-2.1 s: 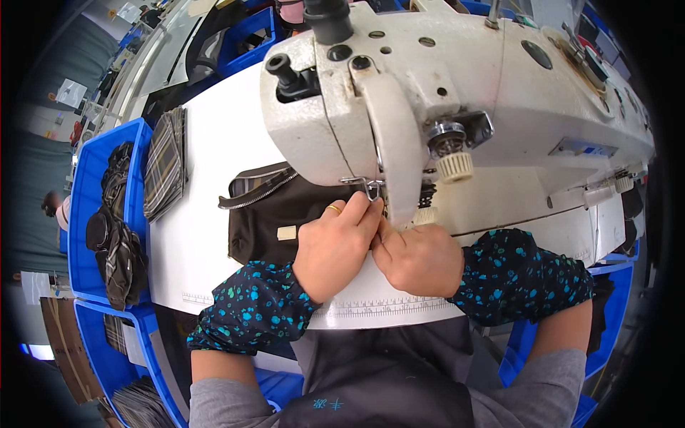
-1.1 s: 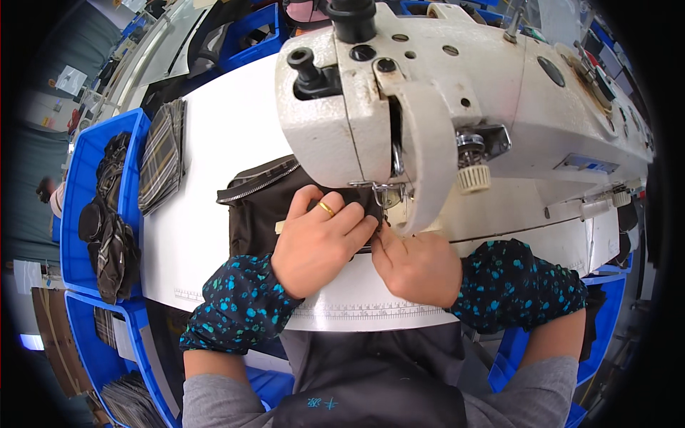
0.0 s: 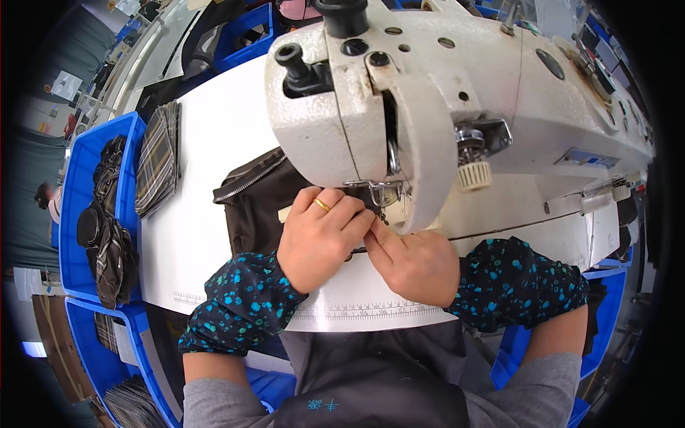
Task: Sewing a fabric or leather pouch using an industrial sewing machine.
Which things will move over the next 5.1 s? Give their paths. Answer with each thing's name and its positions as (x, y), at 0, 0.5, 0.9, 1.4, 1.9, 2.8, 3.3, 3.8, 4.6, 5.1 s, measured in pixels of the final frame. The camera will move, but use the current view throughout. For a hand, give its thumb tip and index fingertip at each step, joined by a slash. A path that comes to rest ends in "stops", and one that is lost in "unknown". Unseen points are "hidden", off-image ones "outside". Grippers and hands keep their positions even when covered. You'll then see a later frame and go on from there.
dark brown zippered pouch: (270, 205) (271, 207) (270, 200) (270, 198) (278, 188) (322, 250) (326, 240) (331, 242) (316, 247) (321, 250)
left hand: (351, 232)/(368, 212) (355, 232)/(375, 212) (353, 220)/(370, 198) (352, 214)/(364, 194) (338, 219)/(353, 192) (359, 250)/(367, 215) (369, 228)/(373, 199) (355, 313)/(366, 288) (322, 313)/(330, 294) (323, 319)/(337, 305)
right hand: (386, 253)/(376, 230) (381, 261)/(372, 240) (380, 263)/(373, 244) (379, 263)/(373, 244) (378, 259)/(371, 243) (378, 292)/(368, 273) (385, 274)/(382, 255) (386, 323)/(386, 310) (373, 366)/(341, 328) (373, 329)/(368, 323)

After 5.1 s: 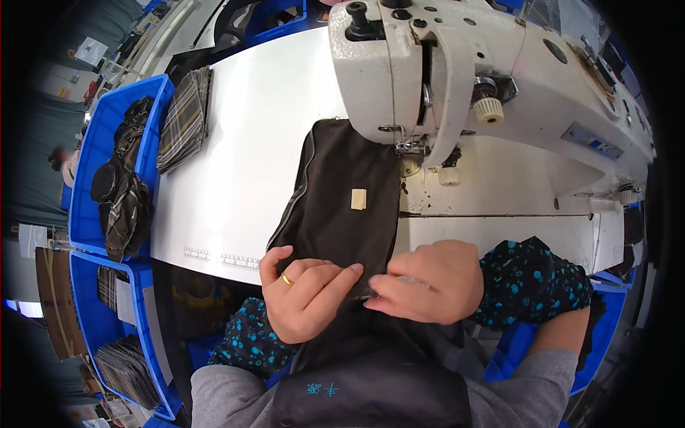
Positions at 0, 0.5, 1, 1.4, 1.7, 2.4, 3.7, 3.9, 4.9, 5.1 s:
dark brown zippered pouch: (342, 209) (353, 208) (355, 209) (360, 211) (352, 204) (356, 173) (425, 248) (477, 274) (574, 321) hidden
left hand: (335, 282)/(351, 267) (356, 298)/(371, 271) (290, 230)/(272, 194) (283, 226)/(281, 192) (381, 266)/(397, 230) (365, 237)/(386, 207) (388, 301)/(410, 297) (403, 324)/(416, 327) (334, 248)/(337, 240) (292, 215)/(293, 202)
right hand: (385, 294)/(382, 283) (388, 308)/(388, 289) (389, 303)/(384, 290) (389, 307)/(382, 291) (388, 313)/(387, 294) (394, 236)/(397, 220) (378, 242)/(377, 209) (457, 288)/(454, 268) (524, 316)/(536, 296) (560, 322)/(565, 316)

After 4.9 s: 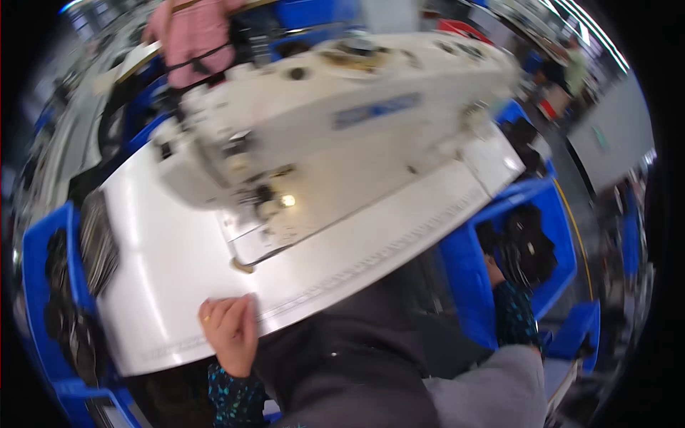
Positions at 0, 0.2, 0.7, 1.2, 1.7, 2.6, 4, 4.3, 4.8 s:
plaid fabric panel: (97, 244) (97, 244) (100, 233) (181, 290) (214, 277) (220, 244) stops
dark zippered pouch with plaid side: (84, 345) (84, 345) (84, 345) (84, 345) (91, 336) (184, 379) (264, 384) (185, 285) (211, 287)
left hand: (248, 308)/(246, 301) (205, 295)/(200, 285) (114, 247)/(113, 250) (228, 289)/(226, 288) (75, 311)/(74, 313) (89, 371)/(110, 372) (191, 416)/(185, 404) (143, 338)/(136, 320) (235, 250)/(211, 243)
right hand: (474, 272)/(474, 250) (509, 255)/(511, 248) (485, 223)/(482, 215) (289, 322)/(276, 301) (282, 294)/(265, 268) (274, 380)/(270, 359) (383, 375)/(379, 364) (302, 302)/(295, 296) (283, 292)/(271, 285)

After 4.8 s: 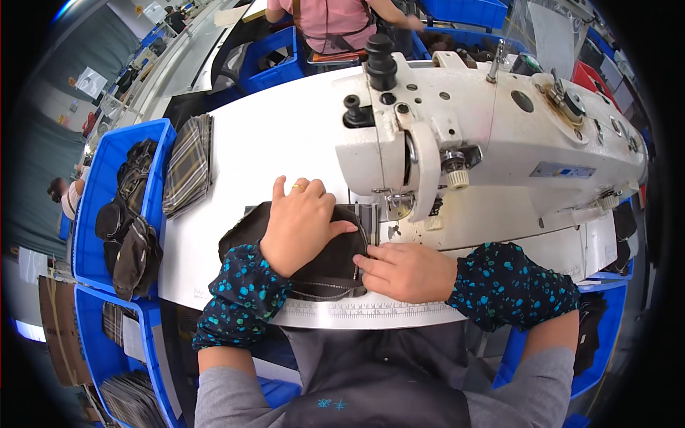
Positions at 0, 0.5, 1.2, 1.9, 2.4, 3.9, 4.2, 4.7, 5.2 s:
plaid fabric panel: (362, 219) (362, 219) (362, 219) (381, 217) (377, 285) (382, 285) (359, 282) (353, 274) (297, 251)
dark zippered pouch with plaid side: (310, 255) (313, 252) (314, 260) (321, 259) (323, 257) (328, 257) (327, 250) (328, 242) (313, 223)
left hand: (347, 226)/(323, 210) (308, 164)/(304, 157) (344, 234)/(323, 225) (362, 221)/(358, 210) (368, 220)/(364, 214) (372, 215)/(368, 204) (375, 205)/(374, 194) (369, 199)/(367, 189) (378, 257)/(385, 229)
right hand: (379, 283)/(371, 273) (380, 290)/(374, 280) (379, 292)/(372, 282) (387, 267)/(381, 254) (388, 278)/(389, 262) (393, 263)/(389, 244) (400, 249)/(393, 231) (407, 244)/(393, 219) (400, 244)/(394, 228)

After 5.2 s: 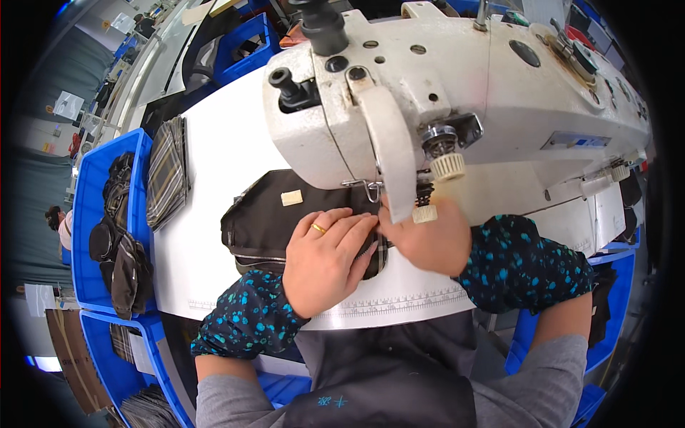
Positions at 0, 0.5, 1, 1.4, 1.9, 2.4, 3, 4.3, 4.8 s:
plaid fabric panel: (262, 266) (267, 268) (274, 265) (271, 247) (266, 245) (264, 245) hidden (335, 281) (343, 286)
dark zippered pouch with plaid side: (294, 219) (299, 217) (297, 217) (286, 202) (285, 201) (283, 201) (272, 211) (312, 265) (310, 268)
left hand: (370, 249)/(374, 218) (366, 257)/(378, 235) (375, 249)/(383, 224) (371, 220)/(379, 199) (356, 238)/(373, 215) (361, 243)/(372, 219) (362, 225)/(373, 200) (353, 218)/(355, 203) (344, 216)/(343, 211)
right hand: (394, 231)/(386, 214) (388, 284)/(390, 261) (397, 282)/(394, 259) (392, 257)/(389, 235) (390, 261)/(385, 243) (387, 263)/(379, 243) (390, 243)/(379, 225) (394, 233)/(382, 219) (384, 229)/(368, 216)

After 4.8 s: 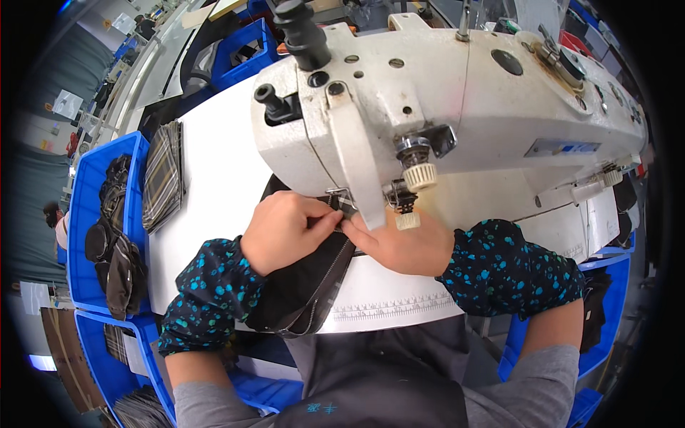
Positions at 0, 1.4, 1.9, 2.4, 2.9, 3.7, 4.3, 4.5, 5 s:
plaid fabric panel: (332, 291) (363, 288) (368, 304) (360, 316) (352, 284) (332, 279) (341, 238) (344, 222) (340, 226)
dark zippered pouch with plaid side: (300, 273) (320, 284) (318, 270) (315, 265) (310, 251) (314, 235) (308, 220) (309, 217) (311, 229)
left hand: (334, 223)/(332, 217) (352, 223)/(358, 207) (352, 255)/(361, 237) (351, 281)/(373, 260) (353, 247)/(367, 232) (329, 206)/(317, 192) (368, 283)/(392, 253) (340, 266)/(365, 237) (341, 284)/(363, 269)
right hand: (373, 235)/(357, 222) (386, 243)/(388, 238) (385, 303)/(380, 280) (387, 324)/(379, 303) (384, 299)/(377, 274) (373, 265)/(377, 257) (383, 281)/(384, 277) (386, 259)/(386, 254) (384, 299)/(375, 281)

